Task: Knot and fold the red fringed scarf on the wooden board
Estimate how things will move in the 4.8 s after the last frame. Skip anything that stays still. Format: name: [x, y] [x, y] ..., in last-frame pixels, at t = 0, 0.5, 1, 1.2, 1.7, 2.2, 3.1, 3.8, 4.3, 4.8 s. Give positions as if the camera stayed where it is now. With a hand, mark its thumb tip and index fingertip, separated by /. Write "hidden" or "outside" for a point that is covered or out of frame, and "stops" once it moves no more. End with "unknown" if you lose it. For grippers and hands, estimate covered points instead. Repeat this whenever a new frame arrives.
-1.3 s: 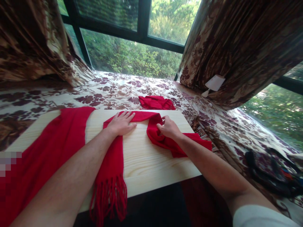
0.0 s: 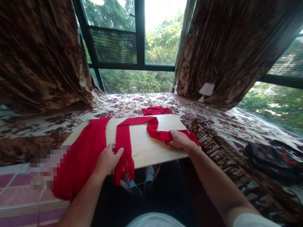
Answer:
red fringed scarf: [151, 126] [145, 131] [143, 134] [142, 135] [140, 136] [136, 136] [136, 140] [135, 147] [135, 148] [137, 142]
left hand: [121, 147]/[116, 144] [123, 150]/[118, 144] [121, 149]/[115, 144] [121, 149]/[115, 143] [124, 145]/[124, 139] [114, 126]/[122, 122] [127, 138]/[130, 133] [127, 137]/[130, 132] [126, 138]/[129, 132] [126, 136]/[126, 131]
right hand: [168, 143]/[169, 135] [147, 148]/[148, 142] [141, 155]/[137, 146] [137, 162]/[135, 152] [138, 159]/[140, 142] [120, 160]/[122, 143] [142, 136]/[143, 133] [130, 140]/[137, 141] [131, 144]/[131, 143] [141, 133]/[142, 132]

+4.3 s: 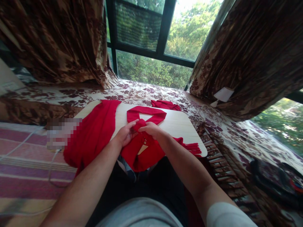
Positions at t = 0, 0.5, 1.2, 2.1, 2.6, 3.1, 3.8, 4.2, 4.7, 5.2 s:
red fringed scarf: [142, 136] [145, 131] [148, 130] [148, 130] [148, 128] [148, 130] [149, 134] [150, 134] [151, 133] [149, 139]
left hand: [136, 124]/[139, 119] [136, 123]/[136, 118] [136, 124]/[138, 121] [142, 125]/[143, 122] [141, 120]/[143, 119] [141, 131]/[139, 126] [147, 130]/[149, 123] stops
right hand: [139, 131]/[140, 130] [152, 123]/[153, 122] [162, 130]/[158, 126] [146, 121]/[146, 118] [149, 118]/[145, 113] [150, 123]/[146, 117] [149, 125]/[148, 119] [152, 156]/[153, 141] [162, 151]/[160, 150] [154, 170]/[156, 164]

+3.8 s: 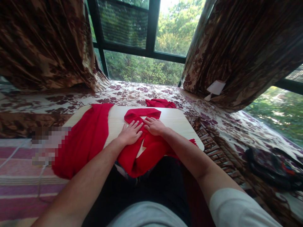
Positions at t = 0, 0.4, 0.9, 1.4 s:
red fringed scarf: [144, 134] [145, 134] [147, 133] [143, 141]
right hand: [144, 125]/[143, 119] [149, 158]/[149, 142] [159, 151]/[157, 150] [151, 173]/[152, 166]

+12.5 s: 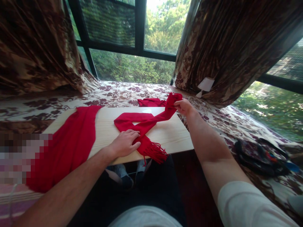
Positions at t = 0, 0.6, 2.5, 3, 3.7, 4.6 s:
red fringed scarf: [146, 126] [147, 125] [146, 126] [146, 126] [148, 126] [147, 133]
left hand: [140, 142]/[141, 137] [140, 143]/[141, 137] [132, 145]/[140, 137] [133, 146]/[140, 137] [130, 144]/[140, 136] [130, 145]/[138, 132]
right hand: [174, 104]/[175, 101] [180, 100]/[182, 100] [170, 120]/[171, 114] [158, 122]/[158, 117] [165, 116]/[166, 120] [161, 131]/[164, 129]

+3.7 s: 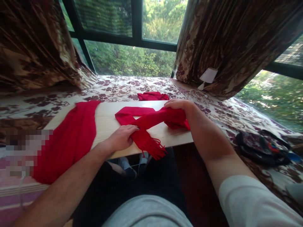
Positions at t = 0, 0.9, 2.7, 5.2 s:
red fringed scarf: [148, 120] [147, 127] [148, 125] [145, 122]
left hand: [131, 138]/[140, 130] [131, 139]/[138, 126] [135, 131]/[140, 130] [143, 129]/[140, 126]
right hand: [165, 109]/[166, 114] [161, 125]/[164, 123] unknown

